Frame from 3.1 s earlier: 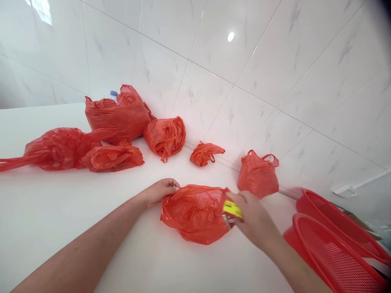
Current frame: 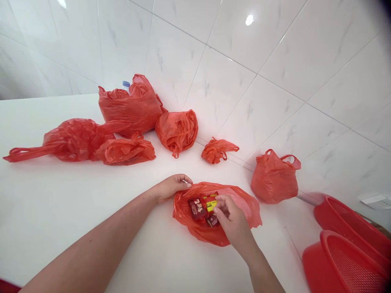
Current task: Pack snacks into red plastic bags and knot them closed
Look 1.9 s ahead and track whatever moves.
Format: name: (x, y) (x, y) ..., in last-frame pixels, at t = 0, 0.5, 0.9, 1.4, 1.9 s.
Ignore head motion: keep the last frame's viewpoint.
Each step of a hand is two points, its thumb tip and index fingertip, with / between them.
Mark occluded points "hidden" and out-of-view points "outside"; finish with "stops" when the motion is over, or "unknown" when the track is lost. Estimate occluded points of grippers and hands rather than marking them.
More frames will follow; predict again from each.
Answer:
open red plastic bag: (214, 213) (217, 216) (215, 215) (216, 208) (216, 205)
red snack packet with yellow label: (212, 210) (213, 211) (207, 206) (211, 202) (217, 202)
left hand: (194, 186)/(192, 185) (195, 186)/(193, 184) (194, 186)/(193, 184) (192, 180)/(193, 180) (192, 178)/(193, 177)
right hand: (216, 209)/(213, 201) (212, 229)/(211, 213) (206, 223)/(205, 209) (206, 219)/(212, 204) (229, 207)/(233, 199)

